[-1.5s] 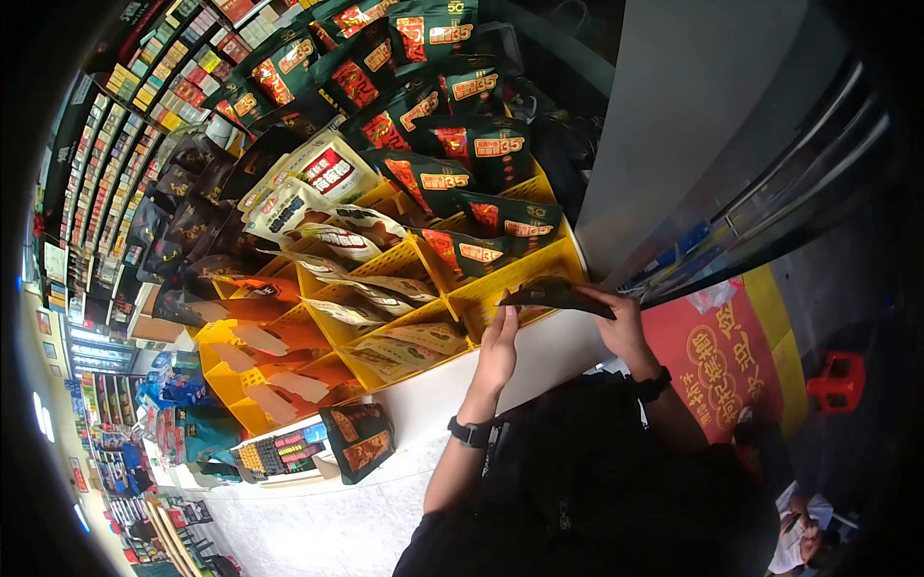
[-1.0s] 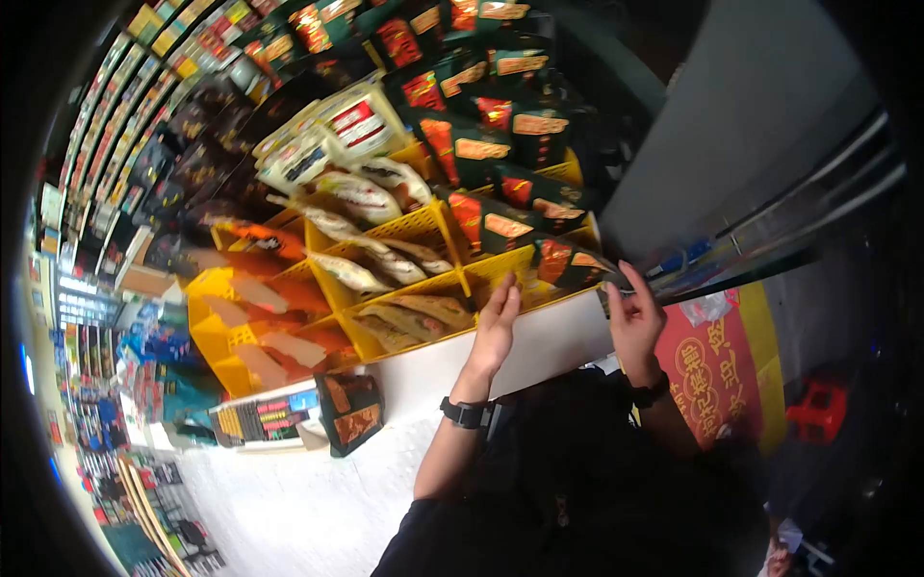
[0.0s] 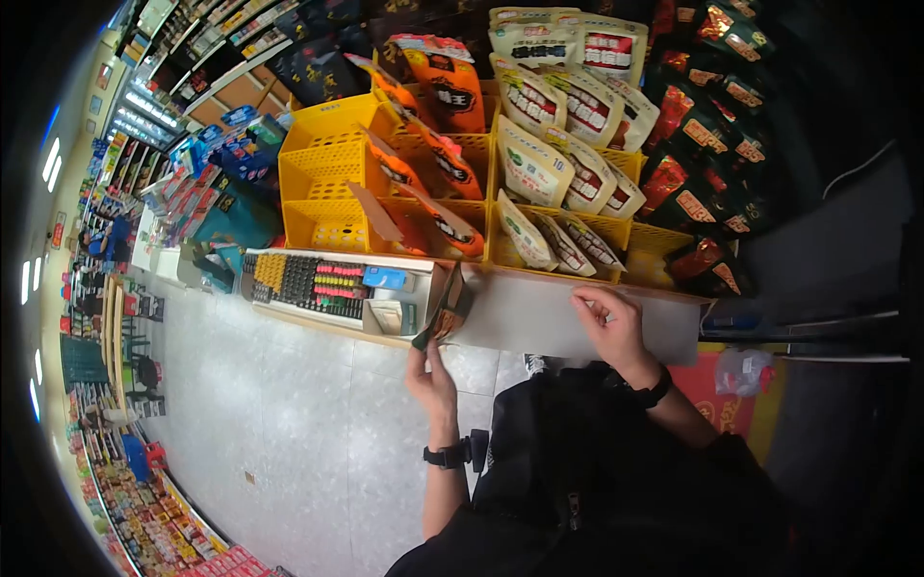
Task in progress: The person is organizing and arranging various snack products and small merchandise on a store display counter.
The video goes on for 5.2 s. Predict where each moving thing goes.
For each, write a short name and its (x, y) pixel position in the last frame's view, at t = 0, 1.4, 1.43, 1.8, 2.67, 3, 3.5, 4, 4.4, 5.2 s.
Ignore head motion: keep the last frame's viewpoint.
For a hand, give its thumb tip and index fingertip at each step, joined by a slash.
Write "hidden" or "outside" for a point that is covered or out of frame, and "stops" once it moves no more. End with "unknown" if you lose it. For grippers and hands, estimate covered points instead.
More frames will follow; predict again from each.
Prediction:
dark green snack pouch: (446, 306) (684, 265) (683, 265) (677, 268) stops
left hand: (431, 341)/(425, 327) (682, 261)/(661, 243) (683, 261)/(662, 242) (682, 260)/(663, 247) (592, 327)/(580, 345) (546, 352)/(535, 367) (591, 416)/(571, 416) (554, 453)/(537, 458) (388, 426)/(406, 440) (297, 356)/(305, 370)
right hand: (577, 302)/(578, 292) (709, 302)/(706, 300) (706, 302)/(703, 298) (705, 300)/(703, 291) (657, 328)/(657, 330) (620, 350)/(618, 347) (652, 408)/(648, 403) (629, 440)/(629, 435) (467, 405)/(471, 400) (311, 326)/(318, 321)

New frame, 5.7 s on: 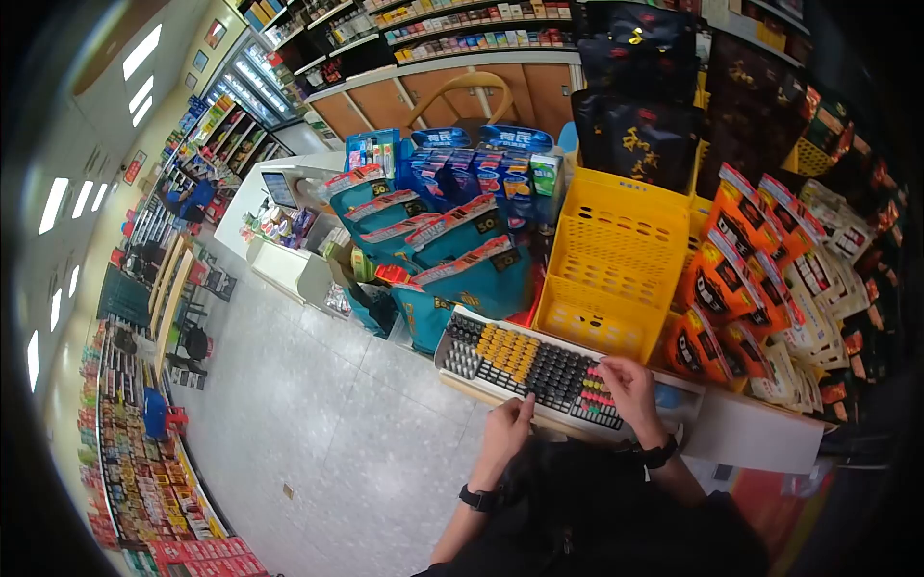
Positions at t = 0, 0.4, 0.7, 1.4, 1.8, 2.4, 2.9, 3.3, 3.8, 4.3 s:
teal snack pouch with red top: (484, 281) (484, 281) (489, 287) (642, 194) (663, 187) (661, 195) (668, 185) stops
teal snack pouch with red top: (459, 238) (459, 238) (459, 238) (459, 238) (459, 238) (459, 238) (459, 238) (461, 250) (542, 200) (610, 170)
left hand: (535, 397)/(526, 417) (438, 324)/(442, 322) (441, 303)/(451, 301) (571, 168)/(584, 158) (615, 141)/(620, 147) (622, 157)/(626, 168) (403, 287)/(420, 276) (418, 278)/(427, 272) (449, 210)/(471, 186) (557, 136)/(568, 131)
right hand: (601, 368)/(600, 363) (530, 311)/(553, 275) (506, 295)/(538, 261) (651, 232)/(707, 208) (664, 236)/(717, 219) (655, 244)/(701, 225) (541, 261)/(559, 230) (492, 265)/(508, 224) (586, 241)/(616, 203) (639, 231)/(664, 201)

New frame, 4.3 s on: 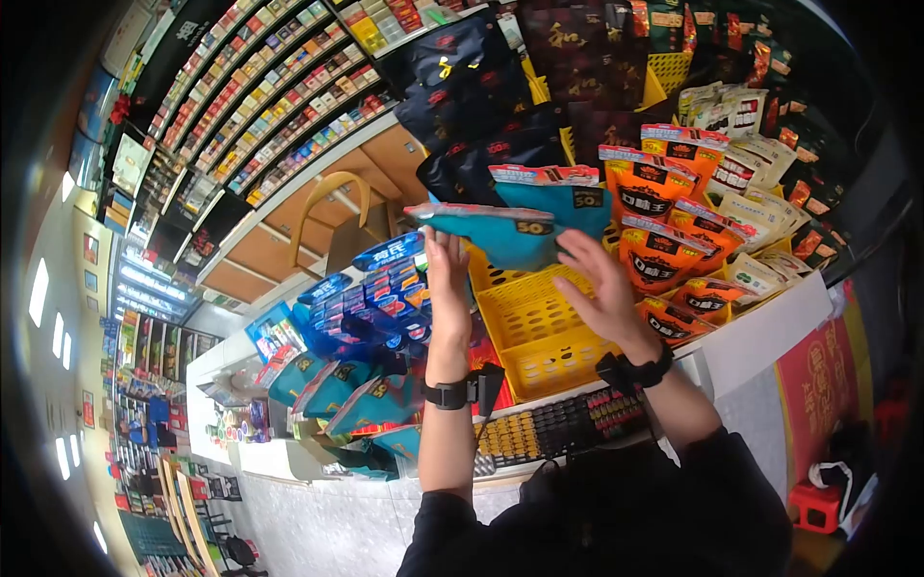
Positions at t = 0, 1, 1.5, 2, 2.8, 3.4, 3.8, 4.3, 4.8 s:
teal snack pouch with red top: (374, 404) (374, 404) (368, 413) (443, 372) (583, 290) stops
teal snack pouch with red top: (400, 441) (400, 441) (400, 441) (400, 441) (400, 441) (400, 441) (406, 451) (373, 467) (456, 416)
left hand: (424, 244)/(432, 220) (405, 426)/(410, 420) (347, 447)/(344, 431) (386, 429)/(382, 392) (533, 288)/(525, 275) (386, 452)/(399, 444) (365, 444)/(371, 437) (347, 482)/(346, 467) (421, 432)/(422, 428)
right hand: (558, 283)/(565, 235) (492, 362)/(488, 337) (414, 426)/(401, 373) (511, 396)/(509, 332) (613, 341)/(628, 299) (496, 412)/(497, 393) (418, 437)/(423, 427) (391, 448)/(390, 442) (482, 404)/(469, 395)

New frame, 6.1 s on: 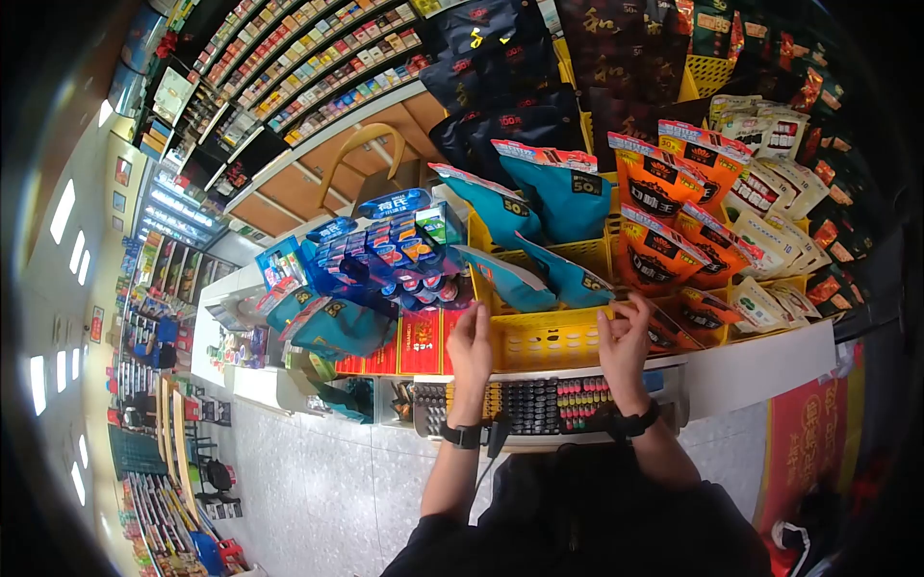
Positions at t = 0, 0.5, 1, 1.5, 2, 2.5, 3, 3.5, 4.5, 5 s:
teal snack pouch with red top: (339, 326) (339, 326) (339, 326) (341, 328) (332, 351) (544, 342) (582, 345) (577, 336) stops
teal snack pouch with red top: (292, 309) (292, 309) (292, 309) (292, 309) (292, 309) (292, 309) (292, 309) (292, 309) (300, 329) (447, 349)
left hand: (477, 306)/(474, 298) (483, 350)/(487, 351) (342, 372)/(344, 370) (311, 358)/(317, 348) (303, 379)/(305, 356) (496, 354)/(494, 332) (545, 344)/(530, 328) (394, 348)/(399, 342) (280, 348)/(285, 341) (381, 345)/(402, 326)
right hand: (602, 314)/(616, 305) (594, 321)/(615, 295) (453, 353)/(457, 344) (348, 343)/(360, 306) (354, 362)/(350, 333) (588, 373)/(594, 369) (606, 382)/(617, 367) (531, 374)/(544, 359) (331, 346)/(338, 315) (487, 375)/(491, 368)

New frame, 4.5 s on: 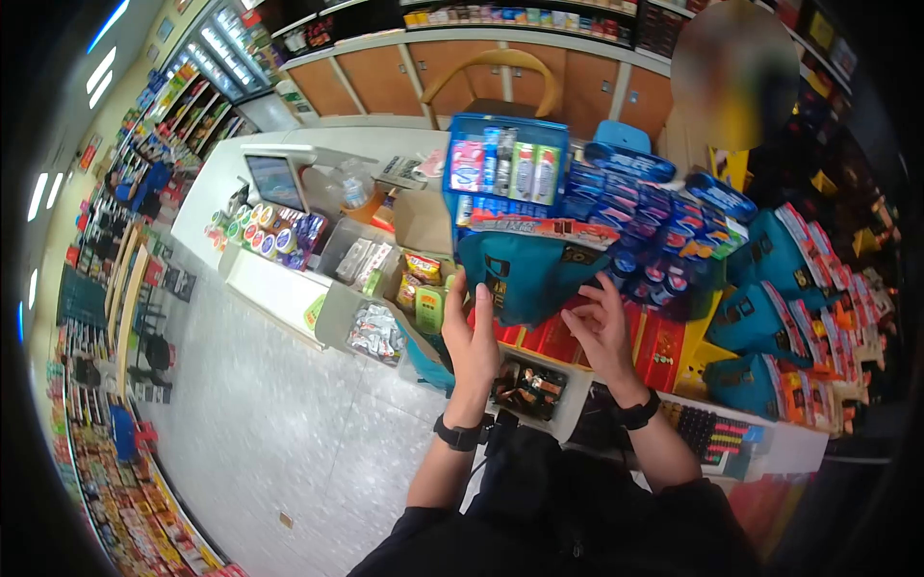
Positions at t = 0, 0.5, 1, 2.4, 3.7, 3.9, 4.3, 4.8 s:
teal snack pouch with red top: (531, 270) (732, 381) (724, 393) (713, 386) (730, 371) stops
teal snack pouch with red top: (424, 356) (424, 356) (424, 356) (424, 356) (434, 359) (468, 384) (701, 413) (741, 389)
left hand: (484, 285)/(471, 269) (709, 362)/(697, 338) (729, 353)/(723, 354) (735, 357)/(715, 340) (407, 393)/(411, 387) (448, 399)/(432, 373) (675, 432)/(665, 373) (721, 411)/(734, 369)
right hand: (563, 314)/(587, 275) (743, 414)/(746, 408) (750, 424)/(753, 416) (733, 428)/(741, 414) (458, 379)/(462, 375) (515, 417)/(515, 406) (734, 451)/(737, 440) (762, 432)/(758, 422)

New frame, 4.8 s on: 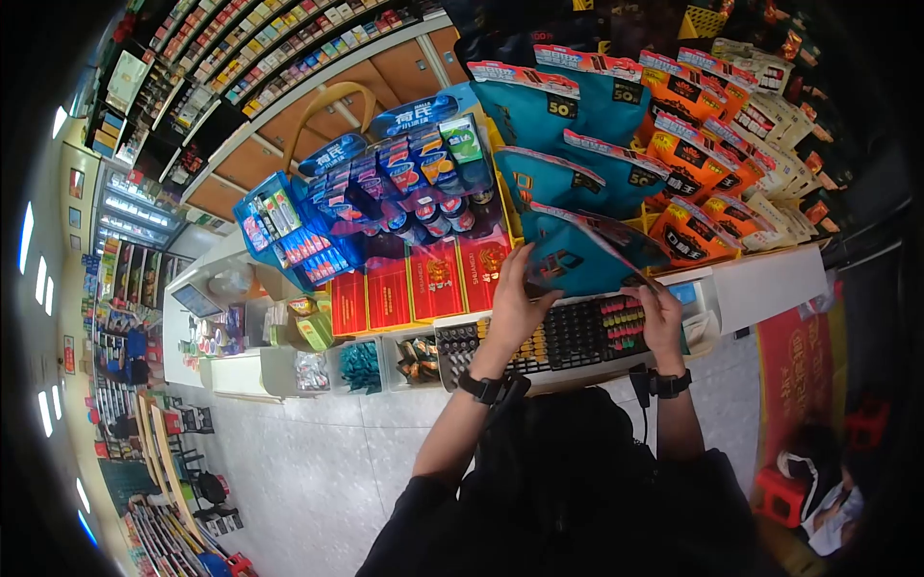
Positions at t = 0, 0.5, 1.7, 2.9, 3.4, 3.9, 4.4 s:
teal snack pouch with red top: (575, 224) (575, 224) (575, 224) (575, 224) (575, 224) (588, 256) (591, 244)
teal snack pouch with red top: (582, 255) (565, 261) (560, 275) (545, 268) (562, 257) stops
left hand: (556, 292)/(530, 244) (552, 288)/(521, 245) (548, 272)/(520, 226) (518, 254)/(520, 258) (514, 213)/(522, 188) (563, 218)/(575, 208) (576, 193)/(590, 184)
right hand: (641, 288)/(633, 278) (594, 296)/(600, 281) (583, 297)/(585, 263) (570, 285)/(570, 274) (630, 271)/(637, 272) (642, 285)/(649, 275) (670, 274)/(673, 270)

